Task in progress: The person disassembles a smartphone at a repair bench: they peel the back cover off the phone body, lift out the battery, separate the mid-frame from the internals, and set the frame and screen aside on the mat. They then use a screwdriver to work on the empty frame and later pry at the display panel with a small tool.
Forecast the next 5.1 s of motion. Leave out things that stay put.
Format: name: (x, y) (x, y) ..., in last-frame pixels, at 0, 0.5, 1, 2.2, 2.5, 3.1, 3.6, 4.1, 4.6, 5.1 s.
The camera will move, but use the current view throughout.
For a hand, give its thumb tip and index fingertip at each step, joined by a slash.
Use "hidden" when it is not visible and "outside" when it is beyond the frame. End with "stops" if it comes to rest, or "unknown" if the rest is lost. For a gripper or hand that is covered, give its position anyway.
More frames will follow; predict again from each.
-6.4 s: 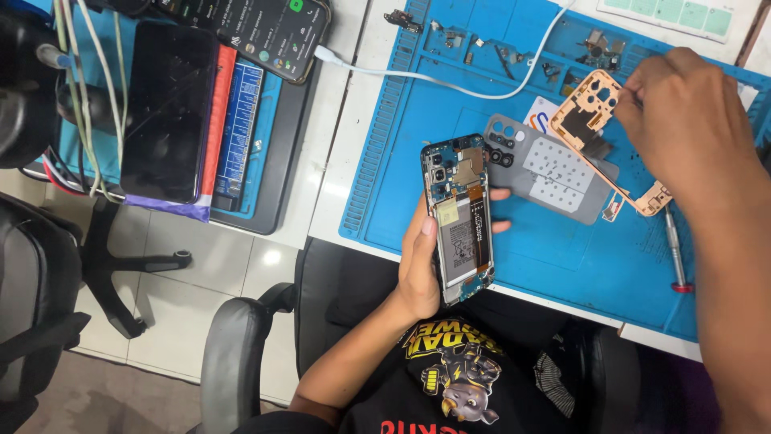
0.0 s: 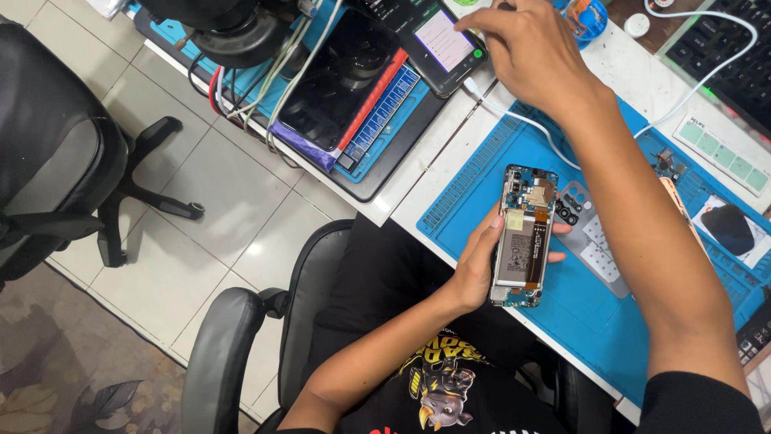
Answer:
opened smartphone body with exposed battery and circuit board: (524, 236) (524, 236) (524, 236) (524, 237) (524, 238) (587, 307) (694, 398) (697, 398) (684, 400) (660, 405)
left hand: (498, 213)/(536, 187) (500, 213)/(536, 186) (500, 213)/(536, 186) (499, 213)/(535, 187) (501, 213)/(539, 190) (559, 281)/(609, 270) (668, 343)/(722, 367) (672, 330)/(726, 405) (653, 328)/(717, 411) (620, 345)/(672, 388)
right hand: (477, 21)/(448, 16) (477, 13)/(454, 4) (470, 16)/outside unknown

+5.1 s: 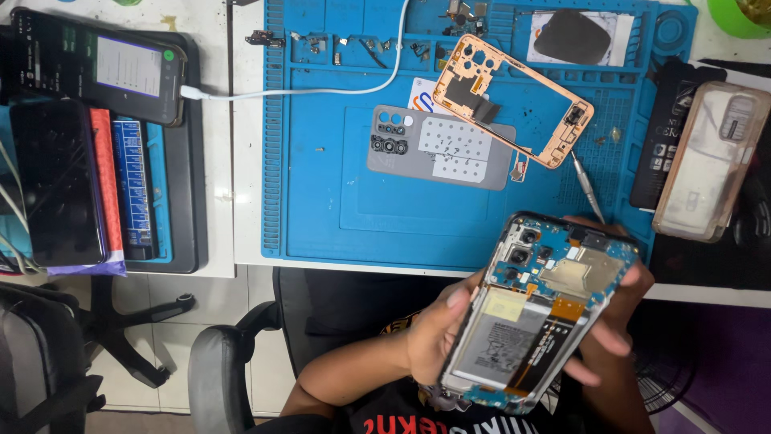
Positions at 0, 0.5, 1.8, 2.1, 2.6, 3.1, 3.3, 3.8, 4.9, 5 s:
opened smartphone body with exposed battery and circuit board: (538, 313) (532, 303) (482, 258) (455, 240) (419, 236) (416, 220) (418, 222) (428, 231) (421, 229) (419, 235)
left hand: (461, 283)/(562, 274) (464, 309)/(534, 272) (442, 280)/(480, 191) (428, 266)/(449, 177) (355, 273)/(420, 186) (340, 254)/(388, 178) (337, 233)/(386, 176) (345, 215)/(384, 189) (347, 261)/(345, 180) (361, 285)/(343, 180)
right hand: (547, 244)/(562, 226) (535, 243)/(547, 223) (477, 347)/(537, 246) (457, 333)/(502, 241) (426, 323)/(474, 218) (435, 297)/(467, 197) (466, 243)/(461, 205) (479, 237)/(468, 225) (513, 210)/(487, 204) (508, 213)/(483, 206)

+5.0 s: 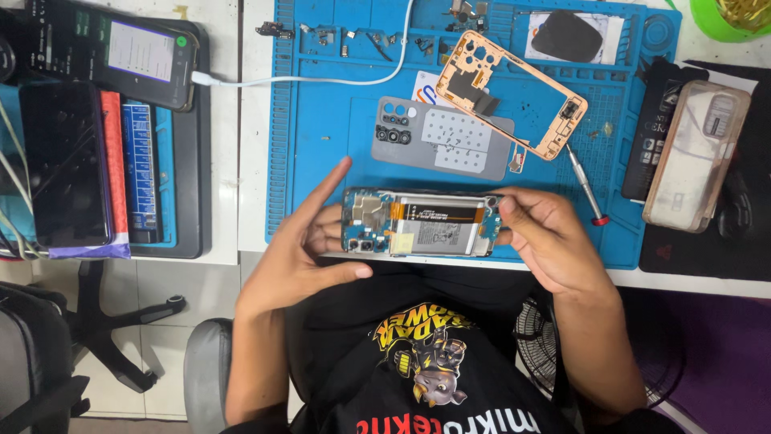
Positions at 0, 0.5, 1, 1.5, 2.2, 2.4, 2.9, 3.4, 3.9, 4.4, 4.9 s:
opened smartphone body with exposed battery and circuit board: (422, 223) (419, 209) (429, 209) (429, 208) (432, 215) (433, 214) (394, 187) (428, 220) (426, 221) (436, 227) (441, 228)
left hand: (365, 269)/(349, 166) (365, 250)/(362, 161) (371, 252)/(370, 166) (376, 248)/(380, 167) (377, 249)/(381, 175) (379, 250)/(383, 173) (347, 243)/(417, 161) (369, 250)/(445, 202) (370, 258)/(442, 199) (382, 267)/(442, 208) (393, 272)/(444, 208)
right hand: (507, 203)/(482, 198) (507, 200)/(486, 188) (520, 197)/(509, 189) (493, 236)/(501, 170) (485, 251)/(488, 184) (486, 251)/(491, 186) (444, 277)/(463, 217) (457, 207)/(462, 189) (456, 210)/(457, 188) (436, 235)/(431, 219) (439, 232)/(445, 218)

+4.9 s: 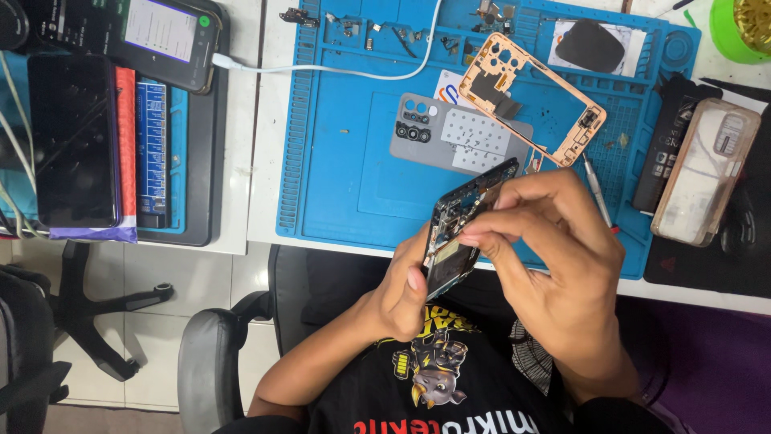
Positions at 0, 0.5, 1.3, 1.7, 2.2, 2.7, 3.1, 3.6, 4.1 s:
opened smartphone body with exposed battery and circuit board: (464, 229) (465, 231) (469, 228) (471, 226) (471, 228) (470, 223) (463, 216) (456, 211) (447, 206)
left hand: (416, 270)/(466, 209) (400, 268)/(476, 212) (413, 265)/(479, 207) (415, 259)/(487, 203) (402, 248)/(465, 207) (394, 221)/(498, 190) (398, 221)/(483, 175) (407, 214)/(476, 174) (405, 219)/(461, 167)
right hand: (465, 233)/(473, 218) (490, 223)/(516, 204) (500, 221)/(512, 203) (501, 218)/(513, 201) (501, 253)/(524, 227) (495, 300)/(510, 269) (488, 286)/(498, 254) (477, 280)/(490, 248) (485, 265)/(501, 224)

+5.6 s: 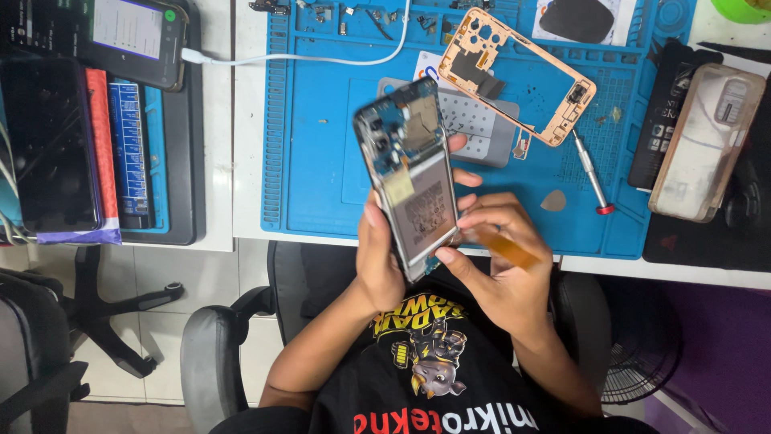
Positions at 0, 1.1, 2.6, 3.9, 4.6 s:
opened smartphone body with exposed battery and circuit board: (410, 178) (402, 167) (434, 162) (468, 249) (467, 252)
left hand: (363, 206)/(439, 142) (355, 170)/(430, 130) (416, 196)/(441, 130) (474, 289)/(453, 231) (477, 293)/(451, 231)
right hand: (441, 250)/(461, 224) (442, 252)/(446, 230) (437, 257)/(494, 136) (478, 301)/(457, 211) (481, 298)/(459, 215)

